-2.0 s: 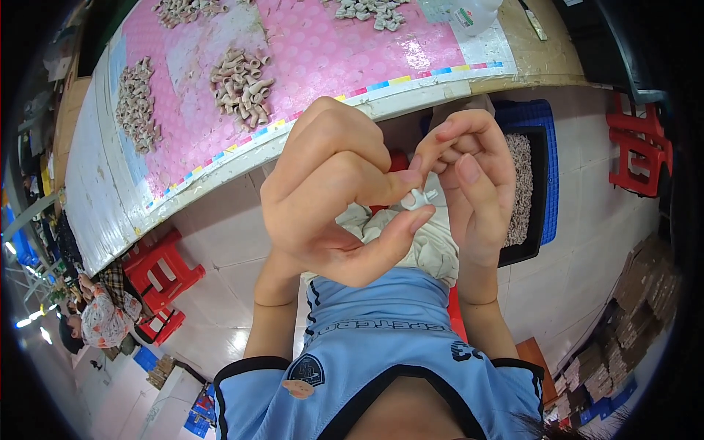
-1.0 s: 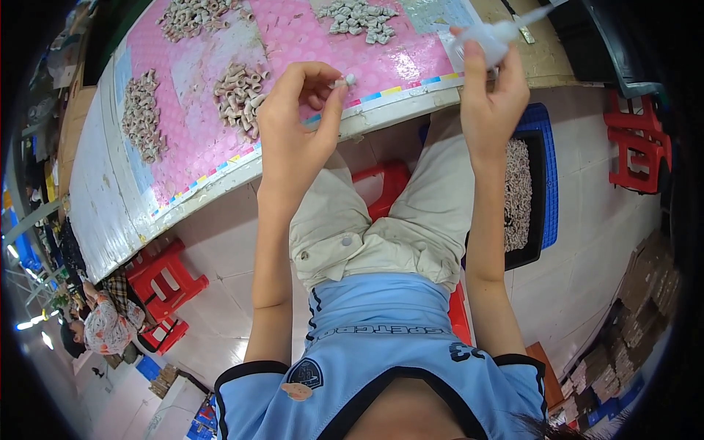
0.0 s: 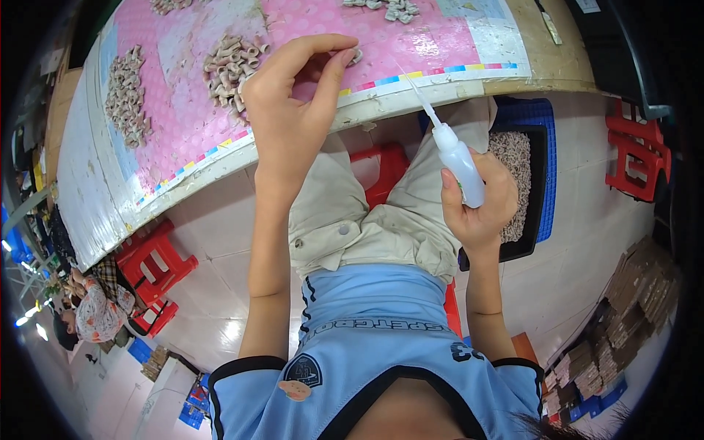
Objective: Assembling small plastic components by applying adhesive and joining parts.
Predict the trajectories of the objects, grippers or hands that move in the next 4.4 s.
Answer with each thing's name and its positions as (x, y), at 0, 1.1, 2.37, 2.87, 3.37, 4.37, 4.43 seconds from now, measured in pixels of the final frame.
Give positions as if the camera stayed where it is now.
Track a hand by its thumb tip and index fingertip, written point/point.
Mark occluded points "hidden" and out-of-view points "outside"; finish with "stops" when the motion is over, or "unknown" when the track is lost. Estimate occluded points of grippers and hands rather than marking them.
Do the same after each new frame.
white glue bottle with long nozzle: (459, 163) (452, 163) (445, 161) (446, 160) (445, 161) (494, 153) (502, 148)
right hand: (435, 167)/(466, 151) (428, 163)/(460, 147) (425, 163)/(454, 143) (425, 161)/(454, 144) (426, 163)/(453, 145) (469, 161)/(502, 142) (478, 155)/(506, 135)

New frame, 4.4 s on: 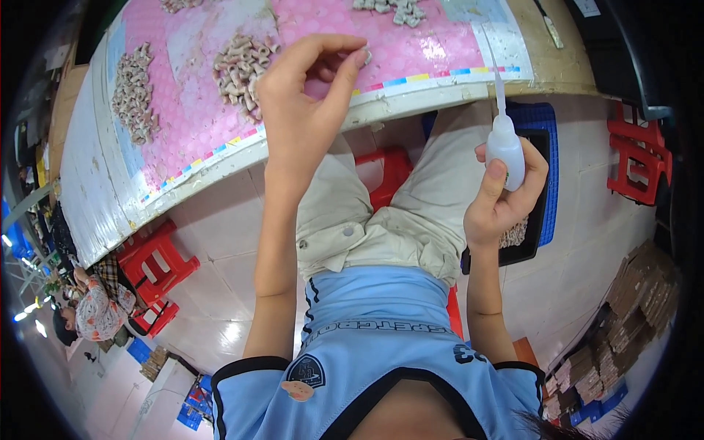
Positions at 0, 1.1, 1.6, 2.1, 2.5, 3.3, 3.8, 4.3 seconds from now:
white glue bottle with long nozzle: (505, 151) (499, 22) (500, 22) (500, 22) (498, 22) (504, 19) stops
small white and beige plastic assembly: (366, 55) (190, 24) (180, 16) hidden hidden hidden hidden hidden
small beige bent plastic part: hidden hidden hidden hidden hidden (311, 48) (454, 142) (460, 124)
left hand: (357, 57)/(354, 44) (187, 22)/(183, 15) (178, 17)/(173, 11) (177, 16)/(173, 14) (178, 19)/(176, 15) (318, 62)/(308, 34) (445, 147)/(450, 98) (348, 20)/(345, 7)
right hand: (482, 158)/(509, 139) (481, 20)/(506, 16) unknown

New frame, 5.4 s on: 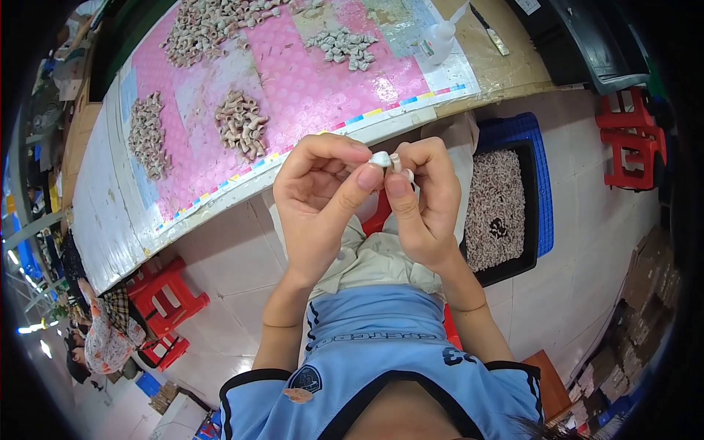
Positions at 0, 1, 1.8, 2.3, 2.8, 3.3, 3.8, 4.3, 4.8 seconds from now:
small beige bent plastic part: (397, 163) (401, 164) (392, 202) (402, 233) (405, 212) (395, 212) (399, 237) (401, 238) (411, 236)
small white plastic connector: (381, 159) (389, 162) (389, 212) (399, 240) (399, 222) (393, 224) (399, 246) (403, 246) (407, 246)
left hand: (373, 177)/(359, 153) (385, 179)/(383, 157) (400, 236)/(397, 182) (404, 273)/(403, 225) (405, 252)/(385, 203) (406, 254)/(389, 200) (406, 288)/(402, 227) (410, 289)/(402, 232) (416, 280)/(403, 225)
right hand: (382, 177)/(395, 171) (381, 178)/(396, 168) (392, 213)/(390, 189) (387, 254)/(390, 222) (383, 232)/(395, 201) (390, 220)/(393, 196) (383, 257)/(380, 221) (407, 250)/(383, 243) (405, 247)/(393, 233)

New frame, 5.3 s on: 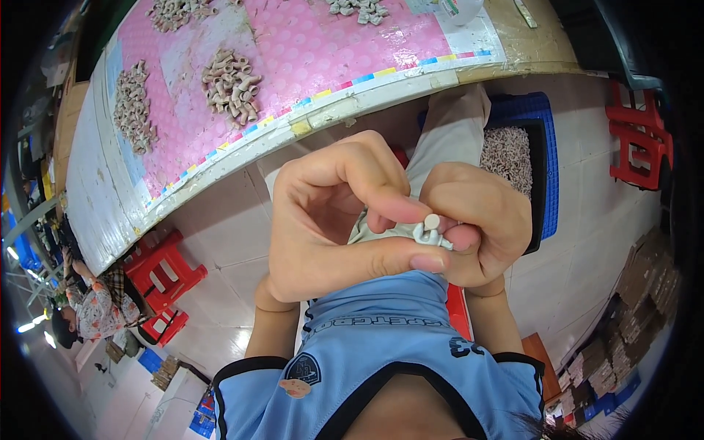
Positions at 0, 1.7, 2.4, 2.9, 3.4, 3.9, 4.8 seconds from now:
white glue bottle with long nozzle: (462, 9) (462, 9) (462, 9) (462, 9) (485, 7) (453, 85) (442, 123)
small beige bent plastic part: (431, 222) (438, 247) (424, 193) (361, 101) (326, 66) (327, 56) (333, 53)
small white plastic connector: (429, 236) (444, 257) (432, 220) (348, 97) (320, 69) (327, 57) (333, 53)
left hand: (432, 277)/(406, 224) (448, 309)/(427, 232) (440, 238)/(408, 210) (356, 110)/(358, 80) (326, 68)/(329, 51) (320, 63)/(321, 51) (322, 52)/(325, 41)
right hand: (403, 248)/(415, 206) (473, 231)/(411, 253) (452, 139)/(402, 169) (468, 41)/(487, 25) (465, 19)/(477, 17) (445, 107)/(451, 92) (433, 141)/(456, 113)

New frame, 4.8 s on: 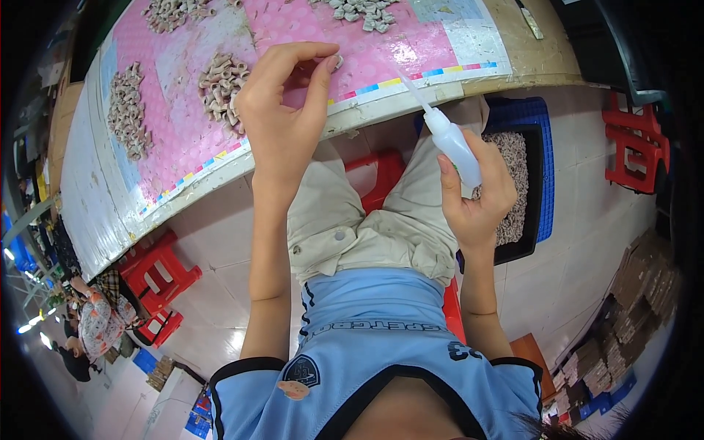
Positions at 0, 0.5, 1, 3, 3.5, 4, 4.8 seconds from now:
white glue bottle with long nozzle: (452, 146) (440, 147) (437, 145) (438, 148) (437, 149) (437, 150) (509, 103)
right hand: (435, 154)/(460, 128) (425, 155)/(446, 123) (423, 154)/(443, 123) (426, 156)/(446, 131) (425, 157)/(445, 132) (424, 158)/(444, 133) (495, 109)/(507, 91)

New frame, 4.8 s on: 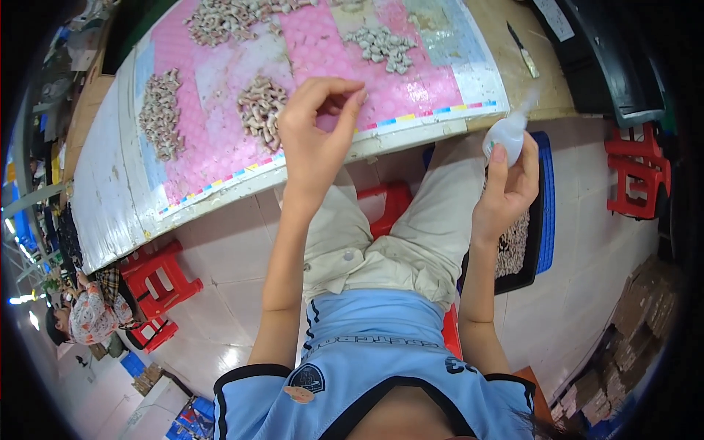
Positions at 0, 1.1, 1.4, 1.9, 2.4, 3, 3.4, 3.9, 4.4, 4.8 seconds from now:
white glue bottle with long nozzle: (506, 137) (485, 56) (487, 55) (489, 55) (486, 55) (487, 55) (486, 54) (485, 55) (476, 56) (477, 57)
small beige bent plastic part: hidden hidden hidden hidden hidden hidden hidden (229, 66) (365, 101) (375, 112)
left hand: (358, 96)/(356, 87) (215, 59)/(212, 59) (202, 54)/(203, 53) (228, 45)/(222, 36) (253, 48)/(249, 33) (249, 84)/(254, 71) (247, 92)/(248, 85) (230, 73)/(227, 67) (351, 104)/(348, 92) (373, 120)/(369, 92)
right hand: (494, 143)/(505, 127) (472, 57)/(488, 54) (473, 57)/(489, 55) (473, 57)/(489, 54) (472, 56)/(489, 54) (471, 55)/(489, 52) (471, 55)/(489, 54) (471, 55)/(489, 58) (457, 58)/(483, 58) (470, 68)/(508, 61)

